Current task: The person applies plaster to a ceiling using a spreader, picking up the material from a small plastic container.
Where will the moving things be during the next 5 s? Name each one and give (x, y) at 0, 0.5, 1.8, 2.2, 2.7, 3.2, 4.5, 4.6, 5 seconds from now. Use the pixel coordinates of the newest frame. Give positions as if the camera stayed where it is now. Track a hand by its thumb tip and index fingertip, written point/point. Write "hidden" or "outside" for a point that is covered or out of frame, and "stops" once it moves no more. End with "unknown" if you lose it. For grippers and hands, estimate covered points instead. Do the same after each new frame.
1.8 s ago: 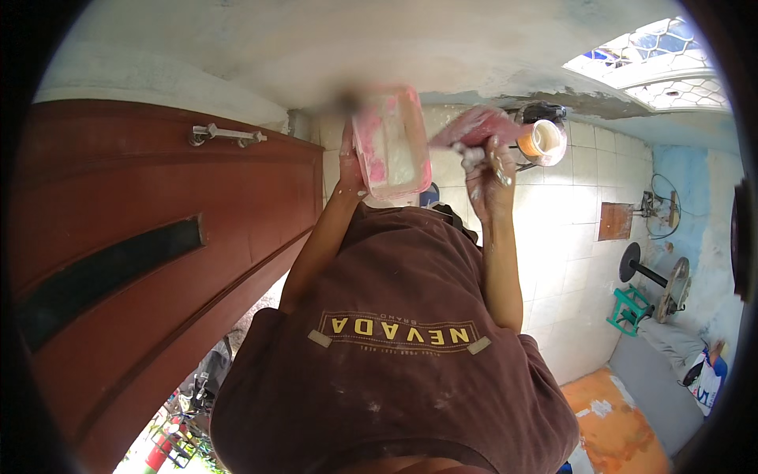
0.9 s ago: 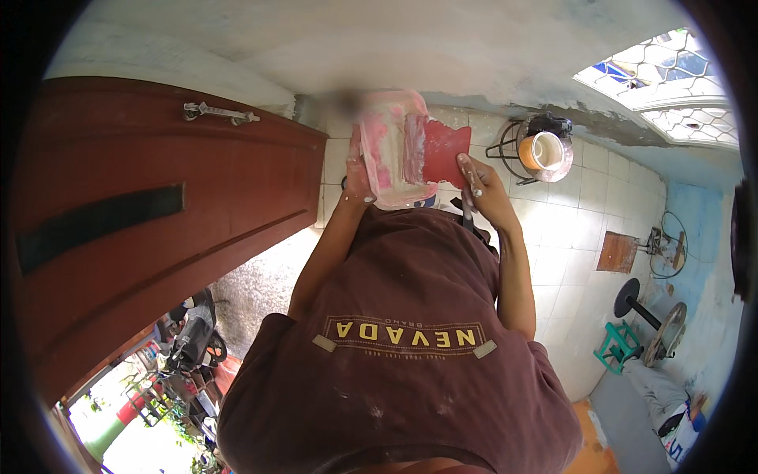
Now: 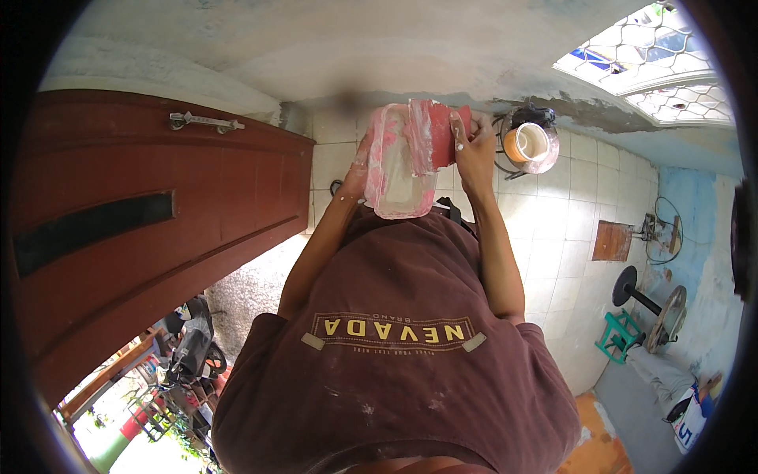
pink translucent plaster container: (398, 161) (394, 177) (344, 165) (366, 149) (443, 127) (485, 140) (451, 164) (453, 162) (492, 132)
red plastic spreader: (436, 134) (477, 99) (359, 155) (379, 155) (464, 139) (500, 152) (471, 171) (474, 169) (512, 142)
small clear plastic cup: hidden hidden hidden hidden hidden (517, 149) (519, 143) (521, 140) (564, 127)
left hand: (368, 125)/(398, 123) (359, 143)/(387, 132) (304, 146)/(343, 129) (328, 135)/(367, 122) (419, 118)/(440, 113) (478, 132)/(492, 131) (438, 155)/(452, 154) (439, 153)/(453, 152) (474, 120)/(488, 119)
right hand: (454, 115)/(458, 117) (503, 103)/(505, 106) (368, 147)/(375, 143) (387, 147)/(398, 133) (524, 151)/(527, 143) (522, 155)/(526, 152) (521, 144)/(522, 138) (524, 141)/(526, 134) (572, 132)/(572, 120)

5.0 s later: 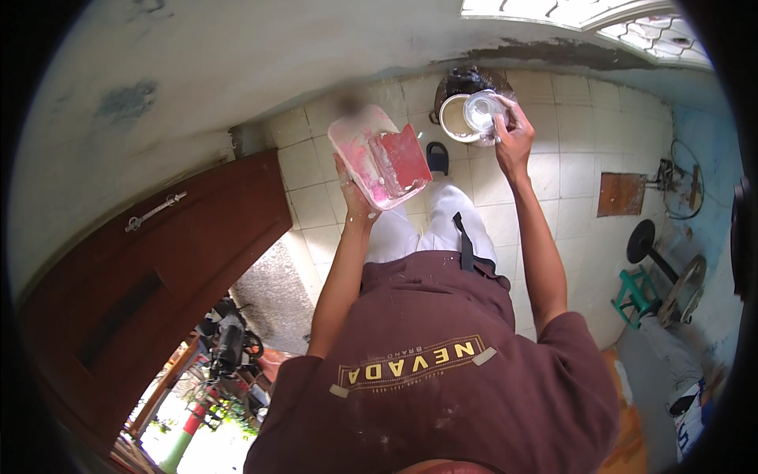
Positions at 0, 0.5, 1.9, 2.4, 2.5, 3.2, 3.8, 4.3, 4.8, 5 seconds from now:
pink translucent plaster container: (370, 156) (405, 141) (405, 143) (350, 189) (350, 182) (332, 153) (290, 182) (275, 200) (280, 201) (271, 203)
red plastic spreader: (400, 159) (442, 155) (442, 154) (383, 182) (385, 176) (347, 148) (292, 194) (278, 214) (287, 204) (277, 208)
small clear plastic cup: (483, 111) (481, 109) (494, 71) (466, 118) (466, 118) hidden hidden hidden hidden hidden
left hand: (336, 157)/(367, 136) (361, 127)/(403, 107) (358, 136)/(393, 116) (317, 193)/(341, 171) (318, 187)/(344, 165) (287, 166)/(318, 127) (247, 187)/(281, 143) (233, 197)/(270, 158) (237, 195)/(275, 160) (231, 201)/(267, 164)
right hand: (496, 116)/(495, 98) (509, 112)/(499, 80) (512, 72)/(509, 49) (470, 122)/(471, 115) (461, 113)/(462, 107) (355, 140)/(366, 124) (293, 191)/(301, 177) (278, 209)/(285, 198) (285, 208)/(291, 193) (273, 206)/(279, 191)

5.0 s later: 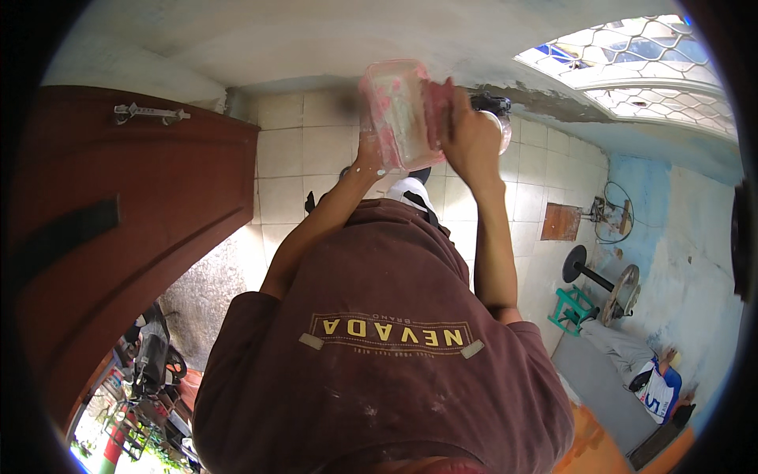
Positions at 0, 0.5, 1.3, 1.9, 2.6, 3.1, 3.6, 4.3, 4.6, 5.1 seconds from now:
pink translucent plaster container: (402, 115) (387, 113) (392, 115) (390, 114) (383, 114) (384, 115) (387, 118) (381, 115) (381, 113) (381, 102)
red plastic spreader: (437, 113) (417, 116) (417, 122) (425, 116) (416, 112) (408, 124) (415, 118) (411, 107) (410, 106) (399, 112)
left hand: (361, 93)/(406, 81) (346, 93)/(392, 80) (352, 95)/(394, 81) (348, 95)/(396, 81) (341, 94)/(390, 80) (344, 97)/(394, 84) (345, 97)/(396, 85) (341, 97)/(392, 79) (342, 95)/(392, 79) (342, 92)/(386, 75)
right hand: (441, 107)/(450, 98) (423, 108)/(434, 102) (422, 116)/(435, 110) (426, 114)/(440, 110) (418, 117)/(433, 106) (414, 118)/(425, 112) (421, 115)/(433, 108) (414, 106)/(426, 99) (415, 102)/(429, 96) (411, 102)/(425, 93)

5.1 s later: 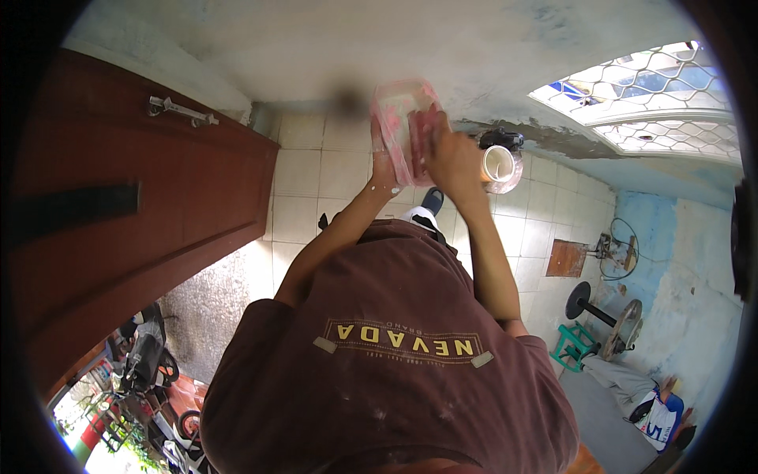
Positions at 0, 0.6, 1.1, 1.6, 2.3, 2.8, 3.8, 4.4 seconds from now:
pink translucent plaster container: (405, 130) (409, 135) (415, 142) (411, 145) (400, 150) (393, 147) (376, 145) (375, 139)
red plastic spreader: (423, 140) (444, 123) (431, 131) (431, 147) (400, 135) (394, 130) (375, 130) (405, 130)
left hand: (370, 117)/(410, 105) (368, 117)/(412, 105) (384, 119)/(423, 115) (379, 119)/(419, 118) (370, 126)/(401, 117) (360, 125)/(391, 114) (355, 128)/(372, 109) (333, 124)/(376, 110)
right hand: (434, 132)/(446, 124) (448, 122)/(461, 120) (444, 123)/(453, 119) (440, 138)/(449, 134) (413, 130)/(423, 128) (405, 128)/(418, 122) (385, 126)/(397, 111) (412, 127)/(422, 117)

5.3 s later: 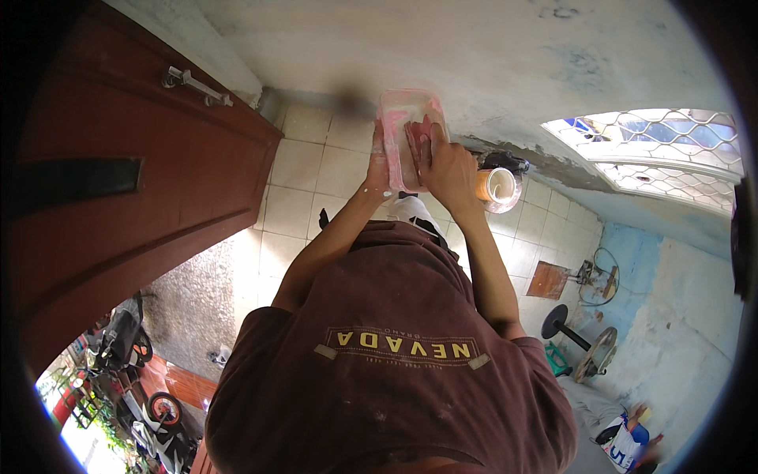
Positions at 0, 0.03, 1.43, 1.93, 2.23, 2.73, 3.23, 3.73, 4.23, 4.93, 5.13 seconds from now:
pink translucent plaster container: (409, 137) (407, 137) (457, 181) (468, 217) (469, 234) (462, 225) (464, 210) (469, 213) (476, 222) (470, 202) (464, 200)
red plastic spreader: (418, 147) (417, 147) (484, 193) (515, 230) (506, 237) (497, 232) (498, 225) (503, 226) (517, 240) (509, 215) (506, 208)
left hand: (370, 120)/(418, 115) (370, 120)/(418, 116) (433, 161)/(465, 159) (448, 204)/(470, 193) (446, 217)/(468, 203) (436, 208)/(460, 194) (443, 189)/(468, 179) (449, 196)/(473, 186) (454, 209)/(475, 197) (446, 189)/(472, 173) (438, 185)/(463, 168)
right hand: (425, 140)/(436, 136) (423, 140)/(434, 136) (489, 195)/(497, 187) (514, 249)/(525, 227) (506, 253)/(517, 232) (504, 243)/(508, 228) (502, 235)/(511, 223) (506, 238)/(516, 217) (521, 249)/(530, 235) (514, 228)/(521, 209) (510, 222)/(519, 206)

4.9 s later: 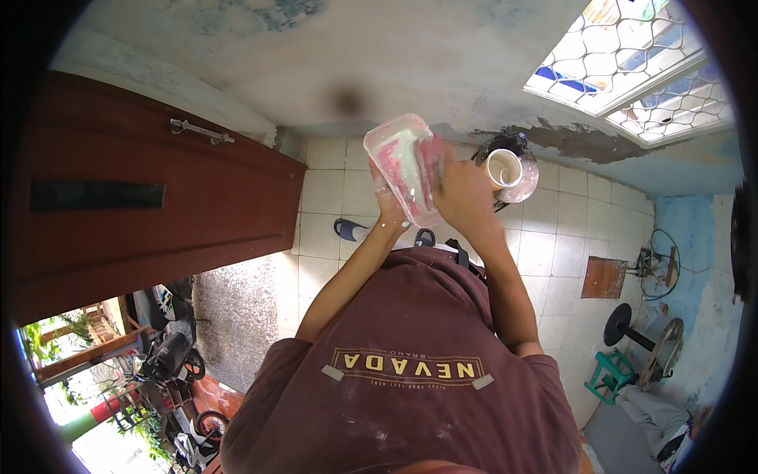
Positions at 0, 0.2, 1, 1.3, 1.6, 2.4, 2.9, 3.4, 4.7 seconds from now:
pink translucent plaster container: (405, 168) (400, 168) (402, 171) (413, 174) (409, 176) (401, 182) (394, 182) (401, 181) (411, 192)
red plastic spreader: (431, 164) (425, 157) (412, 173) (412, 180) (416, 186) (428, 182) (425, 178) (423, 183) (431, 193)
left hand: (368, 158)/(402, 140) (361, 157)/(394, 139) (372, 148)/(414, 149) (377, 151)/(420, 152) (374, 156)/(415, 156) (362, 168)/(405, 156) (352, 169)/(394, 154) (360, 166)/(401, 153) (368, 173)/(409, 160)
right hand: (443, 177)/(448, 155) (435, 171)/(443, 152) (424, 181)/(428, 166) (423, 189)/(430, 176) (424, 187)/(431, 176) (434, 189)/(441, 178) (425, 182)/(437, 180) (431, 197)/(434, 175) (437, 198)/(442, 184)

